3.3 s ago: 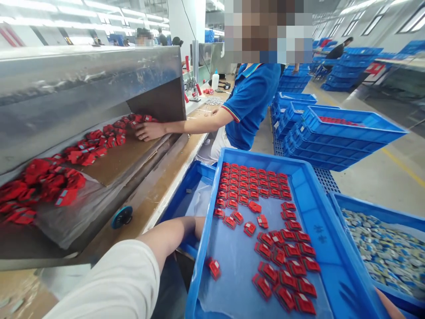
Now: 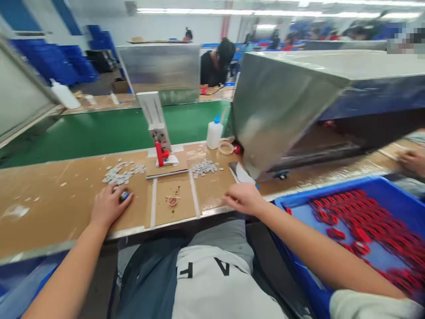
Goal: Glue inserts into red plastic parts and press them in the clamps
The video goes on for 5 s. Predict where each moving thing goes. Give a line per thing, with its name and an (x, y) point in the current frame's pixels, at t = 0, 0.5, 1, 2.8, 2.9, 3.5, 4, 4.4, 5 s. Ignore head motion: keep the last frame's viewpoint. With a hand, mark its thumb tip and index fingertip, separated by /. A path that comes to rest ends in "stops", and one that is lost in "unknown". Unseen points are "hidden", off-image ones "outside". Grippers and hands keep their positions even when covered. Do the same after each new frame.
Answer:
red clamp lever: (159, 154) (159, 154) (149, 110) (162, 155) stops
left hand: (133, 192)/(128, 189) (152, 174)/(149, 166) (166, 162)/(160, 158) unknown
right hand: (229, 194)/(235, 201) (201, 173)/(200, 176) (159, 120)/(154, 119) unknown

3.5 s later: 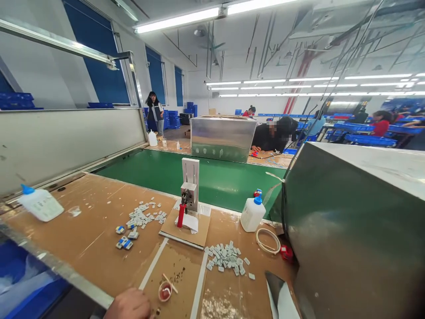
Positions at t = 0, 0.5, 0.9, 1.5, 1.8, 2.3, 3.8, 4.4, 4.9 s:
red plastic part: hidden hidden hidden hidden (137, 259) (142, 253) (143, 273) (140, 271) (136, 279)
red plastic part: hidden hidden hidden hidden (130, 280) hidden (130, 256) stops

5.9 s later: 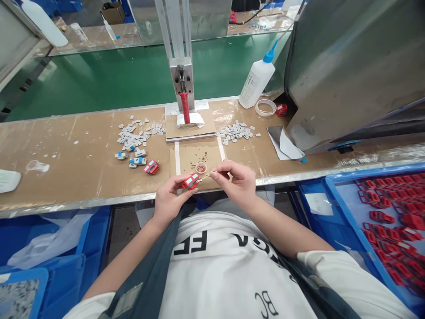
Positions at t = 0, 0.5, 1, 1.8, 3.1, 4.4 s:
red plastic part: (191, 182) (193, 181) (188, 179) (184, 181) (192, 188) (199, 194)
thin wooden glue stick: (206, 176) (203, 178) (208, 161) (202, 164) stops
small gray plastic insert: hidden hidden hidden hidden (197, 186) (203, 192)
left hand: (197, 189)/(192, 178) (199, 189)/(193, 177) (196, 186)/(185, 179) (193, 191)/(185, 168) (199, 193)/(194, 178) (201, 200)/(205, 188)
right hand: (211, 173)/(211, 176) (205, 175)/(207, 177) (210, 161)/(210, 164) (238, 140)/(237, 142) (203, 190)/(196, 190) (204, 200)/(209, 207)

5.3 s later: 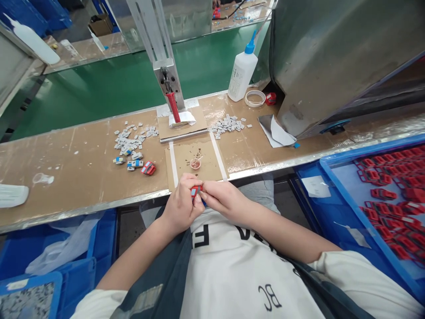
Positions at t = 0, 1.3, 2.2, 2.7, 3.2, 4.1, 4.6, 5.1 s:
red plastic part: (195, 191) (196, 193) (194, 184) (198, 183) (171, 174) (174, 174) (176, 175) (182, 177)
thin wooden glue stick: (197, 159) (197, 159) (197, 159) (197, 159) (196, 161) (197, 159) (199, 157) (190, 170)
left hand: (198, 195)/(202, 183) (202, 196)/(203, 188) (192, 186)/(197, 173) (200, 188)/(203, 167) (175, 176)/(171, 167) (183, 178)/(175, 168) (176, 174)/(180, 164) (182, 178)/(186, 166)
right hand: (199, 194)/(209, 202) (204, 195)/(210, 204) (195, 197)/(197, 176) (195, 194)/(191, 177) (199, 160)/(205, 165) (197, 156)/(215, 162) (203, 155)/(215, 162) (195, 166)/(206, 172)

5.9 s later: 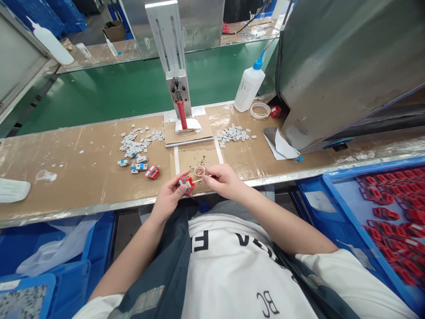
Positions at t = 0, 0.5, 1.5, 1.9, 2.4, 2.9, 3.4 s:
red plastic part: (187, 183) (187, 182) (149, 201) (131, 209) (143, 195) (195, 188) (206, 194)
blue-and-white insert: hidden hidden hidden (141, 158) (171, 178) (216, 177) (215, 191)
left hand: (188, 184)/(190, 172) (189, 183)/(189, 170) (140, 192)/(155, 190) (118, 206)/(134, 195) (130, 198)/(146, 182) (188, 188)/(199, 178) (203, 185)/(211, 193)
right hand: (204, 178)/(215, 183) (202, 178)/(214, 182) (162, 159)/(167, 161) (148, 163)/(143, 160) (170, 188)/(167, 174) (219, 183)/(213, 166) (222, 198)/(211, 195)

